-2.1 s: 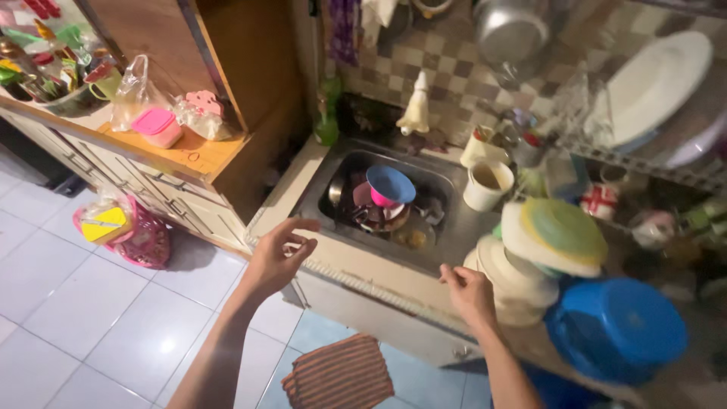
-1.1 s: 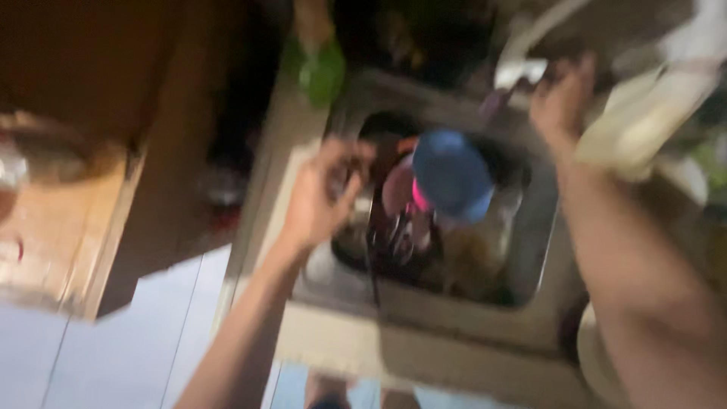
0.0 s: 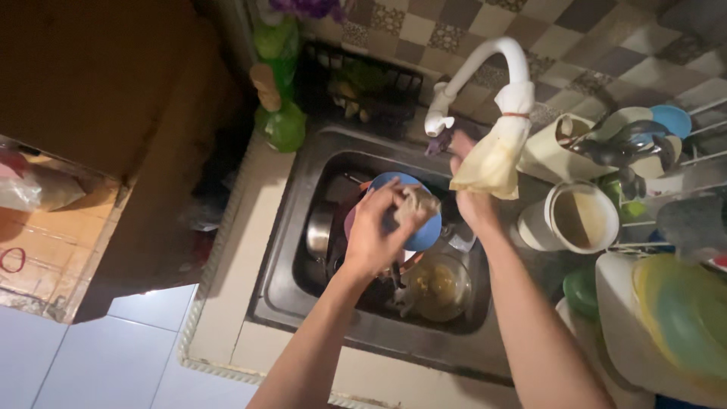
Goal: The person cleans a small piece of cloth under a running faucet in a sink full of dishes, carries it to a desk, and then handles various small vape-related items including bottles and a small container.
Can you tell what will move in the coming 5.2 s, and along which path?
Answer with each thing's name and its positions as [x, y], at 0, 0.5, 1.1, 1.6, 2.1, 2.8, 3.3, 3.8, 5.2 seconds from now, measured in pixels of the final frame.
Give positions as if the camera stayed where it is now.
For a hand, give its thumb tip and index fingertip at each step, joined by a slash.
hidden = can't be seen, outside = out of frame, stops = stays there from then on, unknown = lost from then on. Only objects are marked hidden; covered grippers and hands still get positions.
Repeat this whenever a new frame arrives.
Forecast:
small beige cloth: [417, 204] [416, 192] [437, 212] [423, 209] [412, 213] [431, 220] [409, 212] [428, 211] [411, 221]
white faucet handle: [438, 123] [416, 119] [407, 121] [407, 121] [407, 121] [407, 121] [407, 121] [407, 121] [423, 117]
left hand: [418, 216]/[403, 210] [413, 197]/[402, 177] [436, 191]/[429, 182] [425, 197]/[420, 184] [404, 208]/[400, 202] [430, 228]/[431, 200] [412, 204]/[403, 198] [424, 226]/[424, 218] [408, 204]/[407, 203]
right hand: [453, 158]/[457, 137] [431, 148]/[415, 126] [452, 191]/[451, 181] [421, 179]/[422, 173] [416, 190]/[414, 185] [439, 191]/[426, 191] [410, 199]/[412, 200] [428, 218]/[429, 192] [402, 127]/[400, 119]

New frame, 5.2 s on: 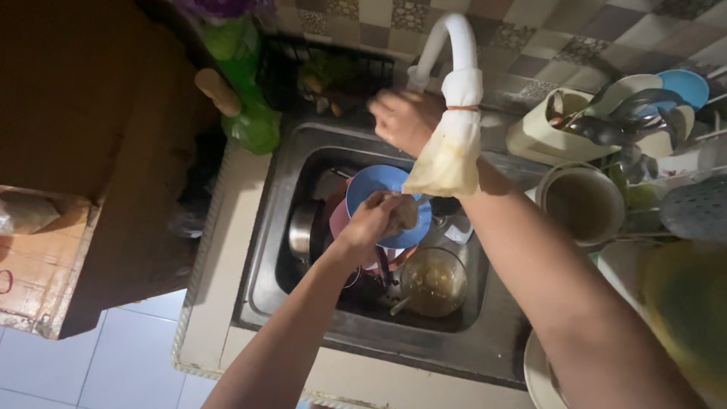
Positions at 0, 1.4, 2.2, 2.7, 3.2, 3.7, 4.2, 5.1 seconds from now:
small beige cloth: [401, 212] [462, 179] [428, 192] [405, 200] [102, 362] outside hidden hidden
left hand: [396, 195]/[398, 193] [375, 245]/[376, 231] [317, 249]/[316, 228] [269, 287]/[269, 262] outside outside unknown
right hand: [379, 115]/[376, 106] [452, 167]/[446, 177] [432, 180]/[428, 178] [401, 191]/[410, 184] [96, 345]/[78, 347] outside unknown

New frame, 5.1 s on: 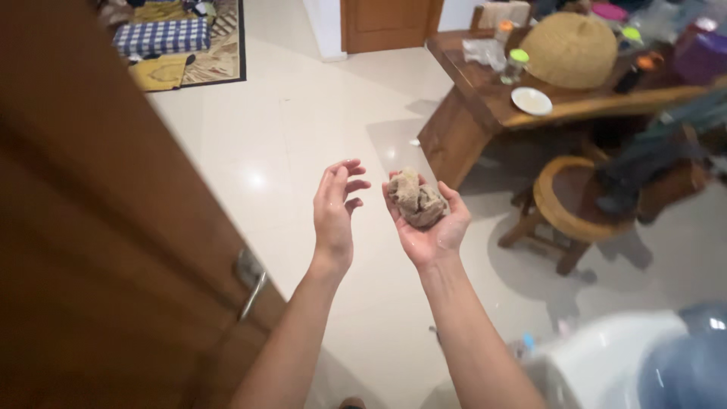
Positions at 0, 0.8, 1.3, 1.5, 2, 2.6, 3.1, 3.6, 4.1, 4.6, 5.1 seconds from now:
small beige cloth: [417, 200] outside outside outside outside outside outside outside outside outside outside
left hand: [341, 172]/[357, 165] outside outside outside outside outside outside outside outside outside outside
right hand: [441, 187]/[418, 177] outside outside outside outside outside outside outside outside outside outside

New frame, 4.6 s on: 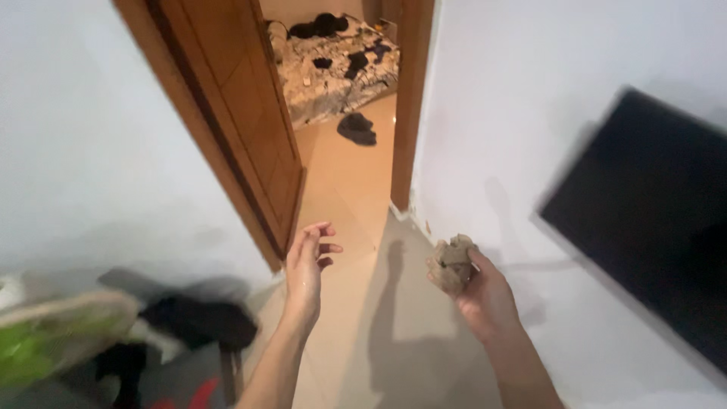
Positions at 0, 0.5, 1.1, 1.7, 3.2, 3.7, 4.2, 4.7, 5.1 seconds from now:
small beige cloth: [452, 264] [379, 83] [368, 25] outside [309, 7] [327, 24] [343, 33] outside outside
brown wooden door: [236, 108] [236, 108] [236, 108] hidden [291, 66] [337, 60] [363, 54] [363, 51] hidden
left hand: [312, 231]/[327, 227] [299, 76]/[305, 75] outside outside [299, 43]/[289, 47] [343, 66]/[340, 56] [362, 73]/[363, 63] [329, 36]/[316, 39] outside
right hand: [472, 253]/[453, 244] [387, 83]/[380, 86] [377, 29]/[368, 30] outside [303, 3]/[302, 6] [320, 16]/[322, 21] [337, 26]/[339, 32] outside outside

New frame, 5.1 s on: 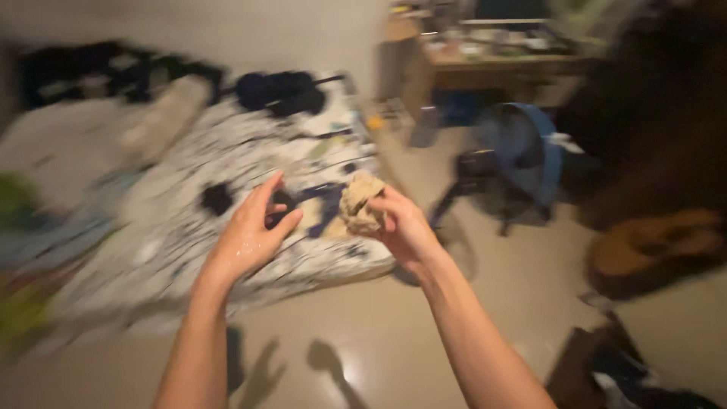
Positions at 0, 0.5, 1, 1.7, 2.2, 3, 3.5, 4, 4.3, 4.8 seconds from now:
small beige cloth: [362, 204] [590, 134] [604, 118] [515, 159] [522, 140] stops
clear round plastic container: hidden [444, 42] [444, 42] [444, 42] [444, 42] [444, 42] [442, 43] [412, 65] [384, 129] [342, 152]
left hand: [295, 217]/[276, 176] [534, 145]/[534, 116] [564, 92]/[560, 73] [520, 106]/[508, 97] [499, 48]/[487, 45] [459, 35]/[452, 31] [408, 50]/[400, 40] [377, 99]/[366, 92] [372, 148]/[359, 145] [364, 157]/[351, 154]
right hand: [372, 202]/[358, 184] [589, 139]/[578, 134] [605, 123]/[598, 122] [515, 164]/[516, 165] [531, 86]/[525, 80] [470, 82]/[465, 80] [436, 51]/[444, 38] [411, 78]/[410, 53] [389, 138]/[380, 121] [346, 160]/[340, 143]

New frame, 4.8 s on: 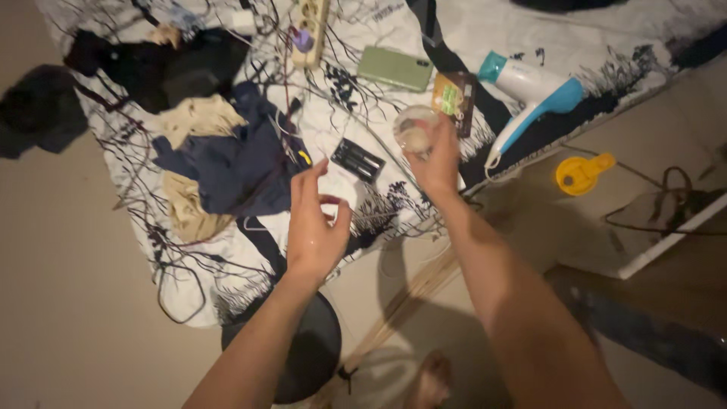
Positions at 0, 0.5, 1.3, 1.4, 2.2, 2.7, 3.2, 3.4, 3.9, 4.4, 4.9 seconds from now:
clear round plastic container: [417, 131] [421, 145] [421, 145] [421, 145] [421, 145] [421, 145] [421, 145] [421, 145] [421, 145] hidden hidden
left hand: [341, 205]/[324, 160] [460, 190]/[462, 109] outside outside outside outside unknown
right hand: [406, 150]/[443, 112] [498, 197]/[590, 165] outside outside outside outside unknown

